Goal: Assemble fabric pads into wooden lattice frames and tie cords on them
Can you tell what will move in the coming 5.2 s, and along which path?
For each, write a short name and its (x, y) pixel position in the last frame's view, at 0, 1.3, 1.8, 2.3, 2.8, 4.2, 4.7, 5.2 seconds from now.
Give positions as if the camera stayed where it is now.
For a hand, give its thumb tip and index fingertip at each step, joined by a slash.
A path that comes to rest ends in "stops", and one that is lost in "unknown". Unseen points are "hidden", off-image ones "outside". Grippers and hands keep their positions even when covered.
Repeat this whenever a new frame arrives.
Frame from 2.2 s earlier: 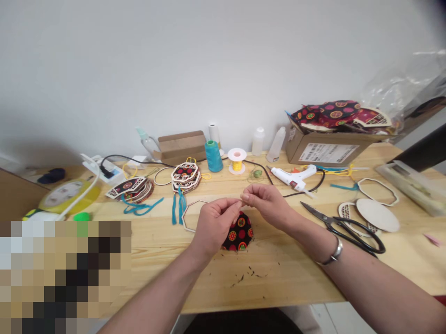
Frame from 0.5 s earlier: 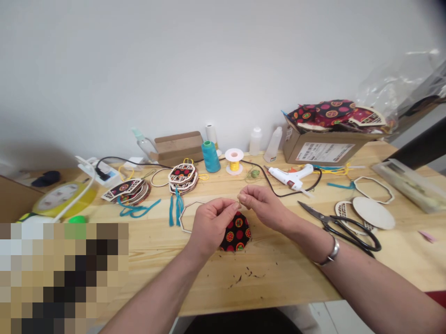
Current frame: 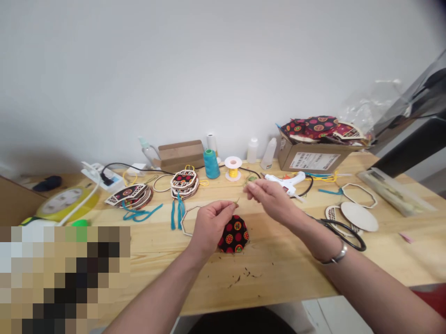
olive green cord: (240, 196) (236, 202) (232, 204) (234, 203) (230, 198) (238, 193) (249, 203) (278, 318)
black scissors: (339, 231) (287, 224) (257, 214) (266, 212) (309, 232) hidden hidden (311, 227)
left hand: (237, 205)/(238, 207) (235, 204)/(238, 206) (236, 204)/(240, 206) (233, 203)/(236, 204) (230, 203)/(234, 197) (227, 197)/(231, 192) (215, 192)/(216, 182) (231, 258)/(220, 213)
right hand: (248, 185)/(250, 198) (277, 230)/(282, 219) (254, 225)/(263, 220) (260, 220)/(276, 223) (318, 235)/(317, 237) (237, 184)/(245, 191) (256, 198)/(258, 203) (288, 323)/(284, 315)

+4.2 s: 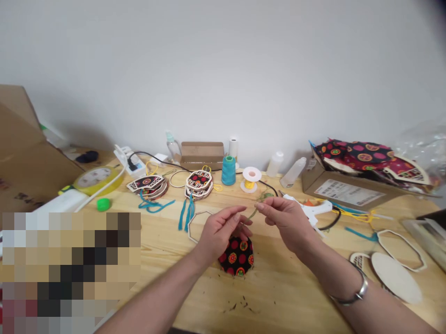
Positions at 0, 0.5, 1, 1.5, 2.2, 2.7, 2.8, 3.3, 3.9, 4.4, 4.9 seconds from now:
olive green cord: (254, 212) (269, 240) outside outside outside outside outside outside (261, 288) (262, 302) (263, 318)
black patterned fabric pad: (236, 255) (236, 255) (236, 254) (237, 257) (241, 256) (241, 256) (241, 256) (241, 256) (241, 256) (242, 249) (245, 227)
thin octagonal wooden frame: (201, 227) (201, 227) (201, 227) (201, 227) (201, 227) (201, 227) (201, 227) (208, 223) (217, 204) stops
teal cord strands: (187, 212) (187, 212) (187, 212) (187, 212) (187, 212) (189, 198) (190, 196) (189, 201) stops
left hand: (241, 214)/(246, 208) (230, 206)/(232, 193) (232, 279)/(229, 225) (229, 268)/(226, 225) (202, 225)/(206, 211) (204, 206)/(203, 203) (205, 205)/(204, 200) (206, 221)/(207, 207) (225, 217)/(229, 204) (239, 274)/(241, 221) (245, 243)/(245, 202)
right hand: (255, 204)/(262, 213) (279, 237)/(280, 243) outside outside outside (261, 328)/(259, 325) (260, 327)/(258, 323) outside (263, 291)/(264, 293) outside (248, 320)/(248, 316)

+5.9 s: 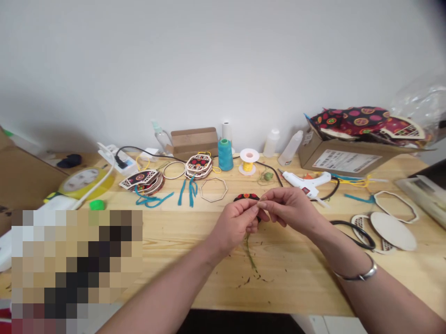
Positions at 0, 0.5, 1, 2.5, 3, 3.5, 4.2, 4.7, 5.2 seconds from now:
olive green cord: (248, 246) (244, 240) (254, 218) (246, 252) (247, 244) (248, 244) (247, 243) stops
black smartphone: (88, 263) (88, 263) (88, 263) hidden hidden (105, 253) (117, 234) stops
left hand: (264, 205)/(268, 210) (258, 203)/(260, 214) (264, 225)/(268, 220) unknown
right hand: (256, 203)/(261, 211) (256, 200)/(257, 204) (256, 208)/(257, 210) (257, 226)/(259, 230) (249, 218)/(253, 222) (249, 219)/(251, 223) (248, 219)/(251, 222) (250, 219)/(252, 222) (251, 216)/(247, 217)

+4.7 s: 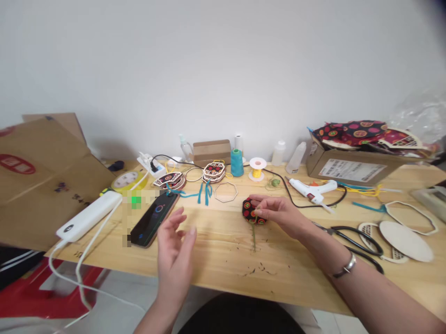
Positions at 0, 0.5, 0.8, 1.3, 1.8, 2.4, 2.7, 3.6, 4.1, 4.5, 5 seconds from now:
olive green cord: (253, 232) (255, 231) (256, 230) (256, 227) (254, 225) (253, 223) (253, 222) (253, 224) (251, 224) (251, 221) (249, 221)
left hand: (190, 227)/(179, 216) (281, 122)/(294, 131) (251, 175)/(254, 182) (267, 202)/(271, 205) (264, 199)/(268, 204) (263, 198)/(267, 203) (262, 197)/(266, 202) (264, 198)/(266, 203) (262, 197)/(263, 199) (258, 194)/(260, 198) (258, 197)/(257, 201)
right hand: (255, 212)/(257, 217) (256, 210)/(253, 213) (259, 208)/(261, 212) (263, 197)/(266, 202) (263, 195)/(262, 200) (264, 193)/(264, 199) (264, 192)/(263, 202) (263, 194)/(264, 202) (261, 196)/(262, 199) stops

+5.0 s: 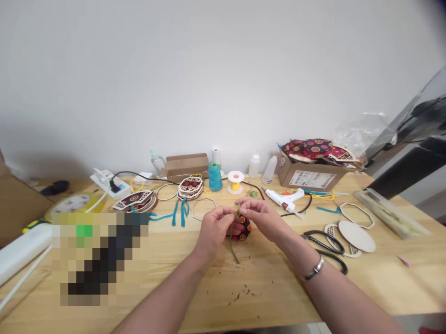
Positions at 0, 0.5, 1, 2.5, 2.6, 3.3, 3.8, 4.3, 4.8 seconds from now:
olive green cord: (231, 241) (235, 238) (252, 212) (237, 211) stops
left hand: (239, 214)/(238, 218) (238, 213)/(238, 214) (252, 231)/(256, 239) (238, 210)/(239, 213) (238, 209)/(239, 212) (235, 206)/(236, 212) (235, 206)/(237, 209) stops
right hand: (240, 211)/(243, 215) (241, 210)/(245, 216) (255, 195)/(253, 198) (238, 210)/(240, 218) (238, 211)/(241, 218) (239, 209)/(242, 217) (237, 210)/(240, 219) (237, 209)/(241, 218) (240, 207)/(243, 217)

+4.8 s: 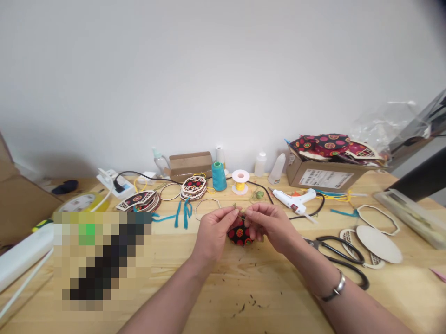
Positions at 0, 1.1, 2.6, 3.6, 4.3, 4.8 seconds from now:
olive green cord: (243, 215) (243, 214) (243, 214) (243, 217) (236, 230) (242, 216)
left hand: (240, 211)/(242, 210) (242, 212)/(243, 212) (242, 212)/(243, 214) (242, 211)/(241, 215) (227, 201)/(225, 205) (233, 204)/(233, 213)
right hand: (245, 210)/(248, 220) (243, 211)/(245, 218) (247, 209)/(248, 215) (244, 209)/(245, 222) (240, 257)/(236, 258) (262, 214)/(261, 240)

